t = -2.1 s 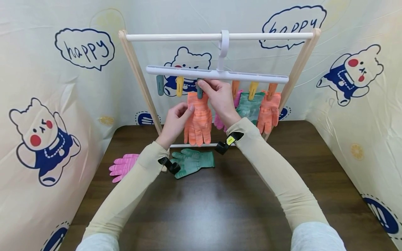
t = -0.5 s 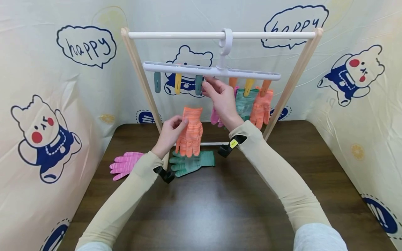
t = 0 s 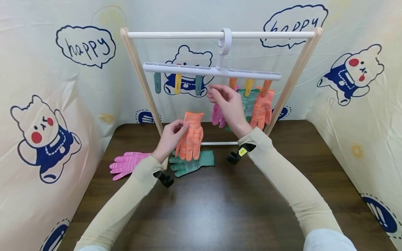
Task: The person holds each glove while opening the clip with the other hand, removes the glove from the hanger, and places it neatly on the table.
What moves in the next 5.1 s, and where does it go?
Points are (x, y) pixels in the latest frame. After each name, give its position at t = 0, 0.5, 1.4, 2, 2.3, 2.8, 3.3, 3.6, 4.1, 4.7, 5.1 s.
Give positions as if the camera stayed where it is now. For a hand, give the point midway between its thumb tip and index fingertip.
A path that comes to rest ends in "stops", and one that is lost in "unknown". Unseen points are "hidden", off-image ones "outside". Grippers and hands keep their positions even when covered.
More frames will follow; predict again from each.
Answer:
orange knit glove: (191, 136) (195, 143) (205, 147) (223, 143) (231, 142) (246, 145) (256, 159) (239, 166) (238, 167) (238, 163) (238, 160)
left hand: (183, 125) (188, 133) (202, 140) (217, 141) (225, 142) (238, 147) (247, 158) (244, 168) (244, 178) stops
right hand: (204, 87) (219, 100) (239, 119) (249, 128) (254, 132) (258, 142) (263, 144) (265, 145) (265, 146) stops

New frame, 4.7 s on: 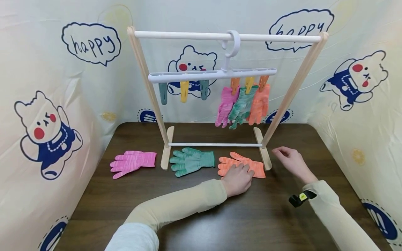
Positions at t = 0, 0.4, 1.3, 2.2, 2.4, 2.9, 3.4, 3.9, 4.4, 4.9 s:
left hand: (244, 178) (244, 177) (244, 174) (238, 166) (235, 164) (229, 157) (223, 149) (219, 141) (212, 124) (216, 111)
right hand: (268, 151) (268, 151) (267, 151) (264, 147) (261, 146) (256, 141) (251, 132) (246, 123) (240, 114) (239, 108)

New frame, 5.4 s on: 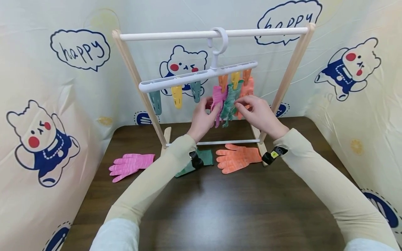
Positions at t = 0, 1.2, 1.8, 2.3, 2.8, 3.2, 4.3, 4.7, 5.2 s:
pink knit glove: (219, 105) (217, 110) (214, 110) (216, 112) stops
right hand: (230, 105) (222, 102) (223, 100) (223, 97) (220, 85) (217, 81) (216, 77) stops

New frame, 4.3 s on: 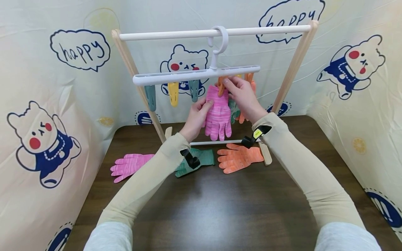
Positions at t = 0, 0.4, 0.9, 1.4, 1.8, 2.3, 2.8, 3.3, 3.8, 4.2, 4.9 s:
pink knit glove: (219, 113) (218, 113) (219, 114) (219, 116) (215, 120) (206, 126) (203, 133) (200, 136) (199, 141) (195, 146) (187, 153)
left hand: (208, 99) (208, 101) (209, 104) (208, 107) (206, 109) (197, 118) (194, 122) (192, 125) (190, 133) (187, 140) (180, 145)
right hand: (217, 77) (216, 78) (218, 77) (218, 76) (219, 76) (220, 78) (222, 77) (225, 78) (228, 87) (231, 100) (231, 119)

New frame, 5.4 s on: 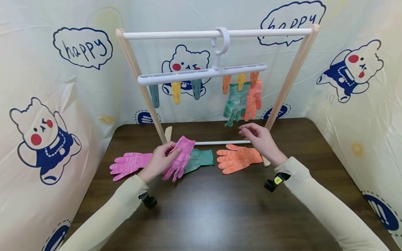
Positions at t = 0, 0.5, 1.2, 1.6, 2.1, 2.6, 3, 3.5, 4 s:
pink knit glove: (179, 158) (165, 162) (150, 166) (145, 172) (136, 182) (131, 182) (131, 182) (131, 182) (125, 183)
left hand: (175, 150) (161, 154) (145, 166) (139, 177) (138, 188) (137, 187) (137, 186) (138, 184) (147, 177)
right hand: (236, 129) (238, 133) (239, 136) (237, 138) (238, 137) (238, 138) (237, 138) (237, 139) (239, 135)

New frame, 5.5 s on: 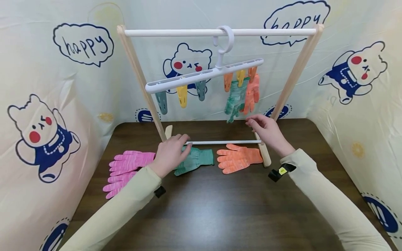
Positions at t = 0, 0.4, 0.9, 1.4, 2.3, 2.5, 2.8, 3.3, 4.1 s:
green knit glove: (236, 99) (236, 99) (236, 99) (236, 99) (237, 100) (237, 100) (237, 101) (235, 108) (237, 113)
left hand: (184, 143) (195, 135) (205, 122) (213, 112) (228, 94) (230, 92) (229, 92) (225, 94) (228, 98)
right hand: (242, 120) (242, 115) (241, 106) (241, 98) (244, 93) (244, 92) (243, 90) (245, 84) (242, 80)

